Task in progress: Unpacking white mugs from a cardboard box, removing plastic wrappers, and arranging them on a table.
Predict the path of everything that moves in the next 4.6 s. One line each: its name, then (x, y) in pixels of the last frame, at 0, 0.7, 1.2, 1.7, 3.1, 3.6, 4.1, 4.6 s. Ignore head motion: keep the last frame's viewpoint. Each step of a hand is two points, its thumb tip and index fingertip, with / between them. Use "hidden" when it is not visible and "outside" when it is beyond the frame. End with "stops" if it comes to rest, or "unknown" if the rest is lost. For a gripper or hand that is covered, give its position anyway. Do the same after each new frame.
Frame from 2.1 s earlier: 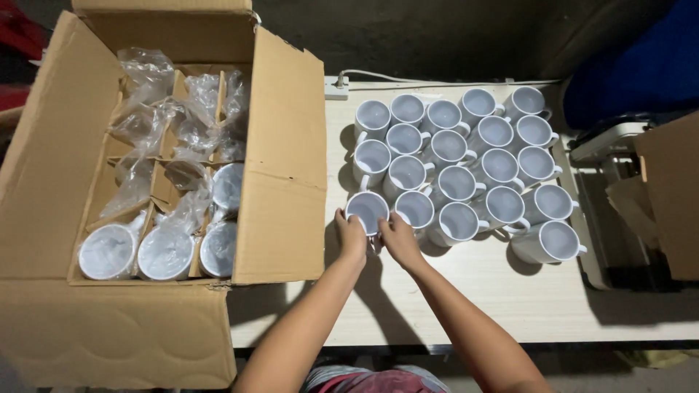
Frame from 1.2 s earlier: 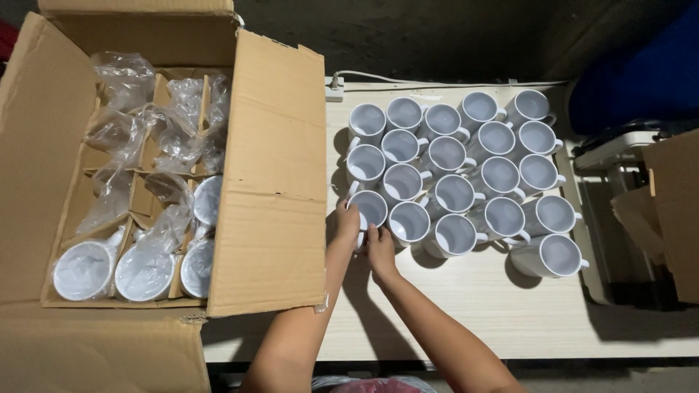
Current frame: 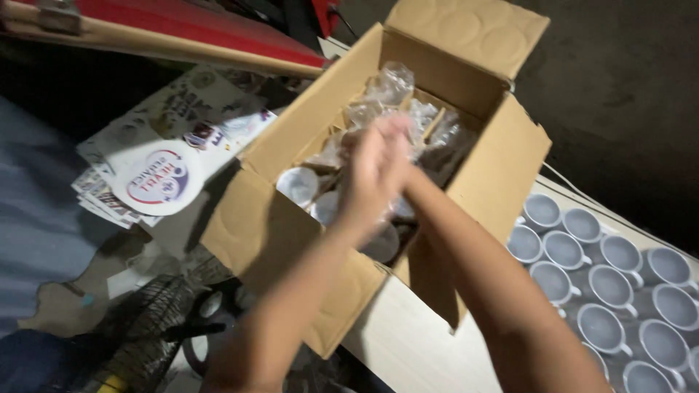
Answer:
white ceramic mug: (297, 186) (298, 176) (382, 78) (389, 101) (392, 94) (407, 87) (423, 79) (438, 70)
clear plastic wrapper: (298, 183) (298, 174) (377, 83) (400, 100) (382, 88) (382, 84) (406, 77) (378, 85)
left hand: (402, 142)/(408, 126) (351, 110)/(345, 109) (350, 57)/(332, 49) (345, 74)/(371, 88) (347, 87)/(362, 88) (338, 84)/(335, 68) (402, 75)/(381, 58) (353, 96)/(355, 75)
right hand: (359, 143)/(350, 142) (322, 174)/(324, 163) (405, 85)/(400, 91) (436, 88)/(427, 90) (419, 93)/(416, 97) (436, 95)/(422, 97) (444, 93)/(432, 95) (434, 90)/(426, 92)

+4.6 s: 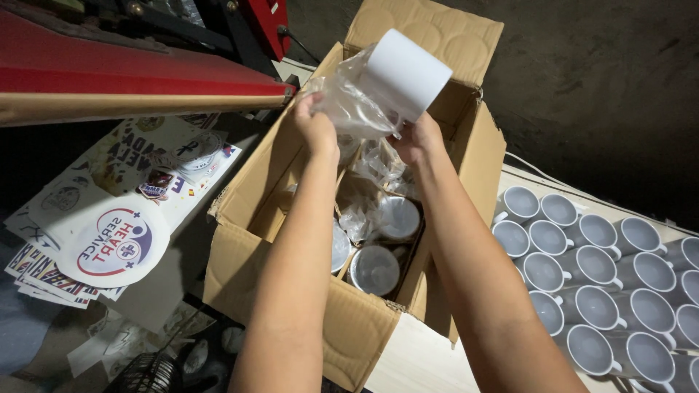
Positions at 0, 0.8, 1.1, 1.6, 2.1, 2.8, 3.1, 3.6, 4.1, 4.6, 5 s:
white ceramic mug: (405, 74) (441, 67) (432, 63) (419, 62) (416, 61) (639, 138) (587, 167) (531, 174) (517, 186) (522, 189) (522, 189)
clear plastic wrapper: (347, 102) (381, 121) (368, 116) hidden hidden (294, 233) stops
left hand: (322, 114)/(320, 92) (376, 115)/(364, 89) (352, 117)/(362, 103) (350, 139)/(330, 119) (413, 83)/(381, 31) (600, 144)/(554, 96) (539, 164)/(528, 148) (507, 187)/(484, 166) (491, 197)/(476, 179) (546, 186)/(541, 174) (572, 81)/(592, 64)
right hand: (405, 96)/(397, 99) (421, 87)/(406, 86) (423, 84)/(413, 88) (406, 82)/(403, 90) (410, 95)/(399, 94) (592, 164)/(575, 152) (552, 183)/(556, 174) (507, 187)/(515, 191) (497, 197)/(496, 202) (502, 197)/(497, 202) (503, 139)/(506, 129)

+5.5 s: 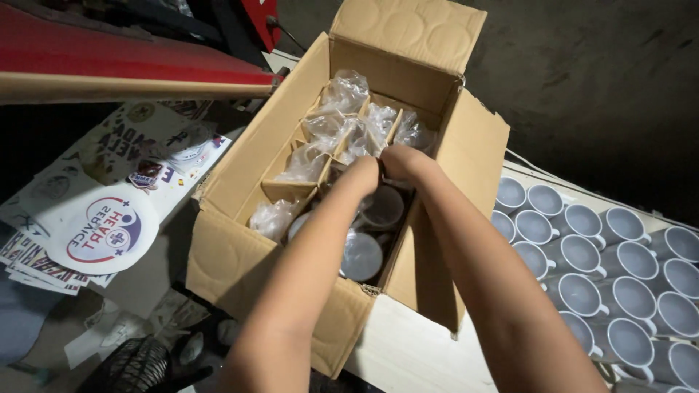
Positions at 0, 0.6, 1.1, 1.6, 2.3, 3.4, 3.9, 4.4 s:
white ceramic mug: (381, 207) (384, 221) (377, 214) (367, 127) (377, 119) (343, 95) (373, 98) (393, 97)
clear plastic wrapper: (378, 206) (382, 219) (372, 216) (364, 134) (374, 126) (348, 106) (373, 117) (360, 101)
left hand: (376, 181)/(376, 177) (384, 182)/(386, 178) (366, 191)/(363, 191) (346, 124)/(343, 130) (336, 90)/(363, 107) (295, 95)/(328, 86) (326, 78)/(334, 85) (329, 105)/(306, 65)
right hand: (384, 170)/(388, 170) (392, 161)/(394, 160) (385, 147)/(394, 152) (381, 118)/(390, 107) (417, 107)/(403, 118) (374, 144)/(373, 139) (408, 109)/(394, 116) (423, 111)/(412, 113)

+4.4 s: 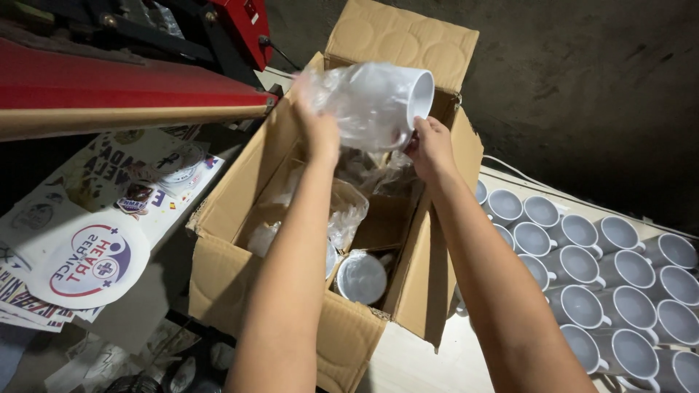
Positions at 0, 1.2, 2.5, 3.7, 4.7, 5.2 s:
white ceramic mug: (388, 103) (412, 84) (545, 136) (442, 217) hidden hidden
clear plastic wrapper: (355, 107) (402, 212) (365, 221) stops
left hand: (325, 111)/(301, 72) (390, 206)/(389, 201) (518, 142)/(498, 138) (429, 221)/(420, 223) (382, 117)/(385, 108) (304, 171)/(301, 172)
right hand: (417, 116)/(407, 118) (427, 112)/(420, 112) (539, 161)/(542, 163) (442, 226)/(431, 235) (382, 162)/(373, 173) (267, 251)/(269, 233)

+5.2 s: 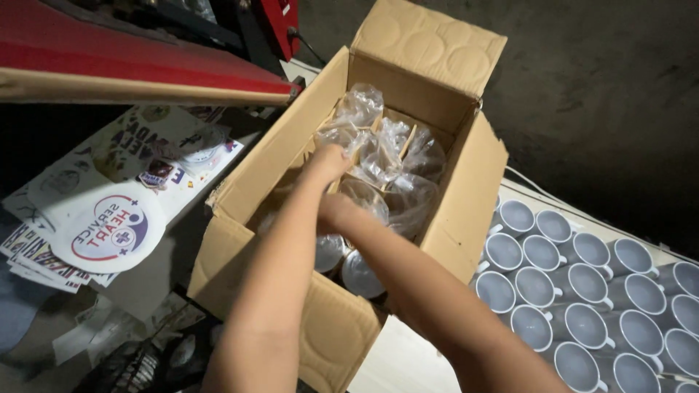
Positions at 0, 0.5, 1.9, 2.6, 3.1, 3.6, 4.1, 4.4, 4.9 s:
white ceramic mug: (328, 250) (335, 246) (395, 138) (393, 136) (389, 128) (372, 108) (384, 133) (383, 134) (376, 122)
clear plastic wrapper: (349, 218) (352, 222) (399, 140) (399, 139) (398, 126) (380, 106) (394, 138) (388, 140) (380, 132)
left hand: (348, 160)/(344, 161) (355, 157)/(350, 160) (370, 103)/(380, 117) (367, 99)/(394, 101) (359, 96)/(385, 92) (355, 93)/(369, 87) (371, 92)/(388, 93) (369, 95)/(388, 97) (390, 102)/(399, 103)
right hand: (312, 231)/(313, 216) (322, 215)/(319, 202) (435, 102)/(430, 111) (451, 103)/(435, 107) (441, 104)/(445, 91) (402, 121)/(404, 113) (449, 100)/(428, 98) (447, 99)/(434, 102) (401, 128)/(402, 134)

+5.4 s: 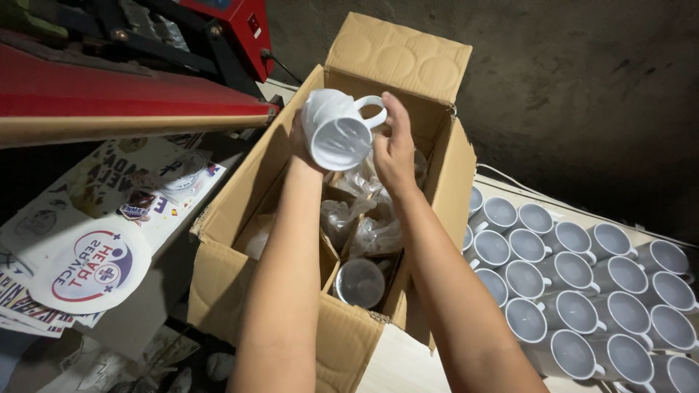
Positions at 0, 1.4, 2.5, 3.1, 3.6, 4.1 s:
white ceramic mug: (339, 131) (375, 101) (368, 105) (375, 104) (377, 101) (471, 127)
clear plastic wrapper: (337, 133) (324, 202) (305, 256) (332, 247) (332, 247) hidden
left hand: (305, 103)/(327, 96) (337, 171)/(341, 170) (333, 250)/(314, 242) (376, 119)/(338, 96) (365, 112)/(337, 88) (481, 173)/(427, 107)
right hand: (382, 139)/(385, 96) (401, 112)/(387, 121) (396, 113)/(380, 126) (395, 114)/(383, 129) (394, 117)/(386, 129) (496, 159)/(485, 154)

